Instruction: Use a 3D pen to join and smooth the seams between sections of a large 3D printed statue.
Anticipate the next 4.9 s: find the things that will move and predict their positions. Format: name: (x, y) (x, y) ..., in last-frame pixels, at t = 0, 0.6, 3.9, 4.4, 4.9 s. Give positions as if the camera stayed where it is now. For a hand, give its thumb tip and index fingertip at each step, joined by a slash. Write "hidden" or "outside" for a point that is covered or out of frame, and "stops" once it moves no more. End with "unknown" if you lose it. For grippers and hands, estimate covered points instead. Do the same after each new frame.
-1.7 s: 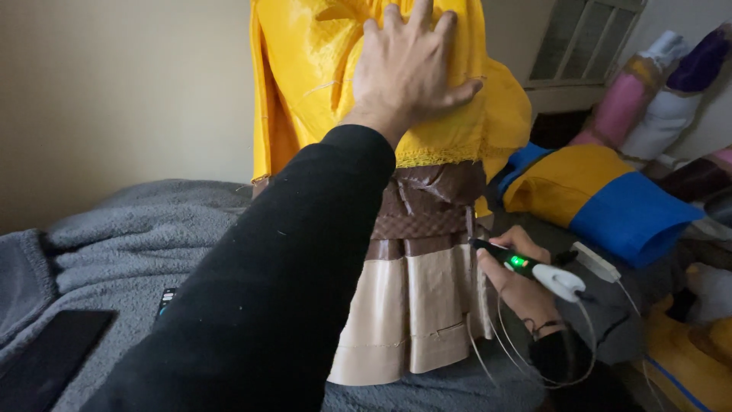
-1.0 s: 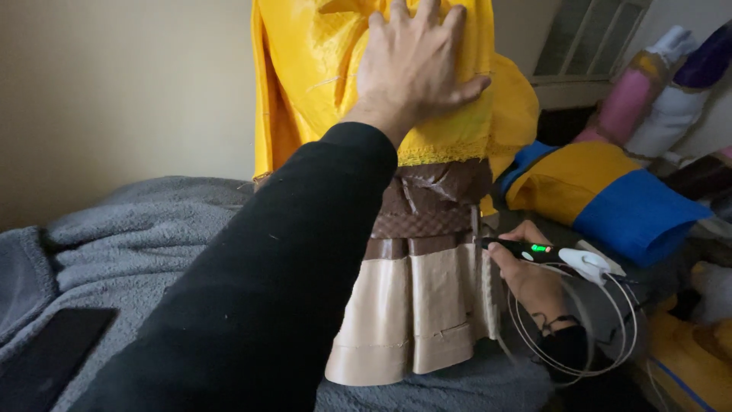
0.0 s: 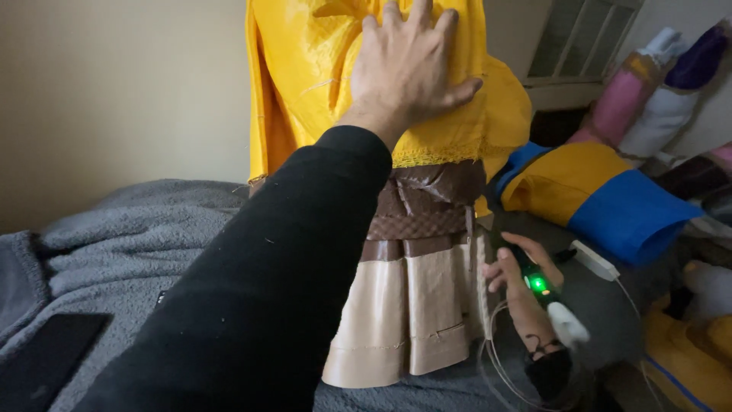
black and white 3D pen: (542, 291) (504, 252) (538, 358) stops
right hand: (497, 249)/(503, 235) (472, 246)/(504, 221) (486, 330)/(500, 328) stops

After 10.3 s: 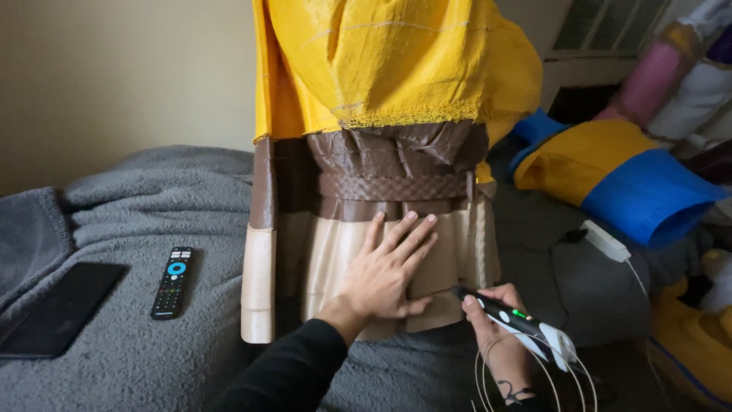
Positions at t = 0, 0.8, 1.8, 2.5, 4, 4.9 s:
black and white 3D pen: (517, 320) (518, 321) (513, 323) (508, 323) (499, 321) (497, 322)
right hand: (467, 297)/(478, 298) (468, 299)/(480, 301) (464, 301)/(475, 302) (458, 302)/(472, 300) (451, 301)/(465, 299) (448, 301)/(463, 296)

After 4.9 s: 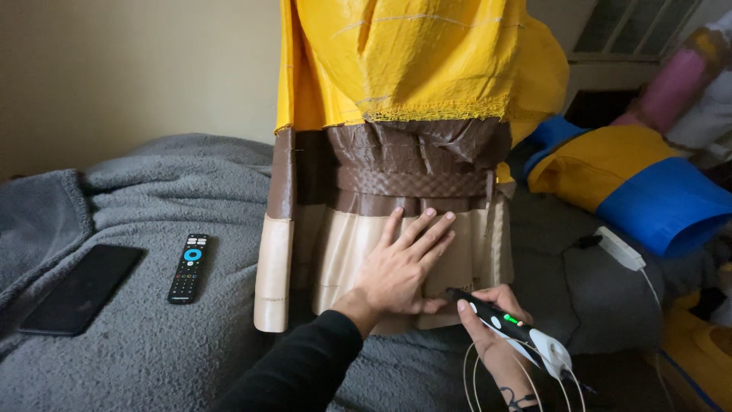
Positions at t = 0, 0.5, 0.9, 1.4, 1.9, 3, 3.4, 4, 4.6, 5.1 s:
black and white 3D pen: (510, 326) (508, 328) (500, 328) (500, 329) (493, 332) (515, 333) (528, 337) (537, 336) (537, 325) (534, 328)
right hand: (461, 302)/(476, 298) (460, 307)/(475, 299) (453, 307)/(467, 299) (451, 308)/(465, 300) (446, 308)/(460, 302) (465, 307)/(482, 306) (477, 306)/(492, 306) (489, 304)/(500, 305) (498, 298)/(507, 302) (495, 297)/(500, 300)

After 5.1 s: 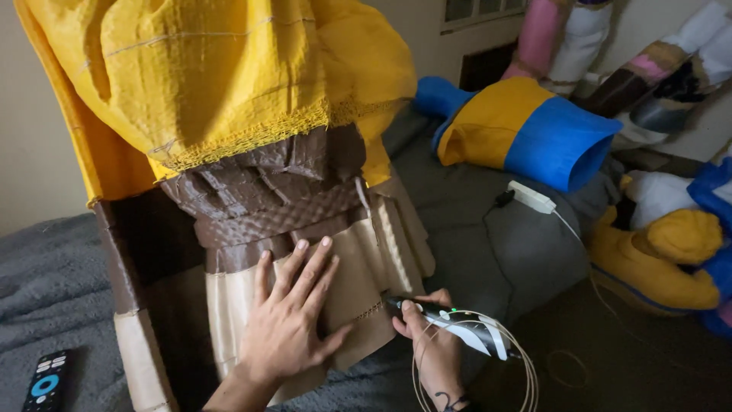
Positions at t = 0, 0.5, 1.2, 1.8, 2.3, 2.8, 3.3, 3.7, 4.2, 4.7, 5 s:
black and white 3D pen: (451, 320) (446, 327) (446, 327) (445, 323) (446, 312) (451, 308) (451, 312) (449, 320) (443, 324) (436, 328) (430, 330)
right hand: (407, 303)/(415, 303) (404, 304)/(416, 304) (407, 301)/(418, 302) (404, 299)/(415, 298) (405, 296)/(412, 296) (404, 294)/(411, 297) (407, 297)/(412, 300) (402, 303)/(409, 304) (392, 308)/(404, 311) (383, 314)/(397, 315) (376, 318)/(391, 315)

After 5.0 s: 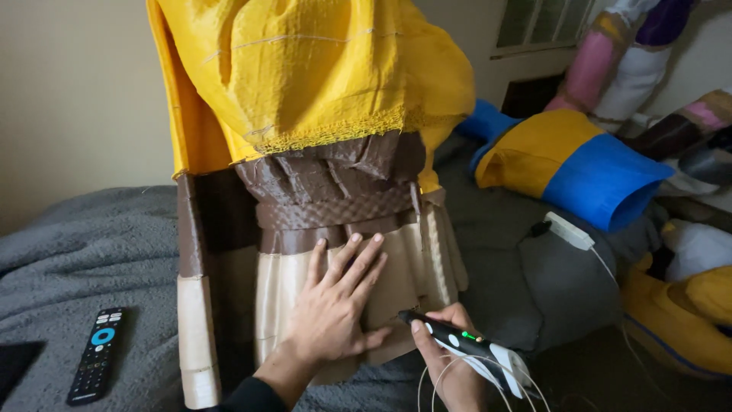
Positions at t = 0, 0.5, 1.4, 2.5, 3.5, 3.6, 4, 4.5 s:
black and white 3D pen: (467, 343) (456, 350) (470, 353) (486, 334) stops
right hand: (414, 323)/(428, 323) (406, 330)/(420, 325) (420, 327)/(434, 326) (446, 310)/(452, 313) stops

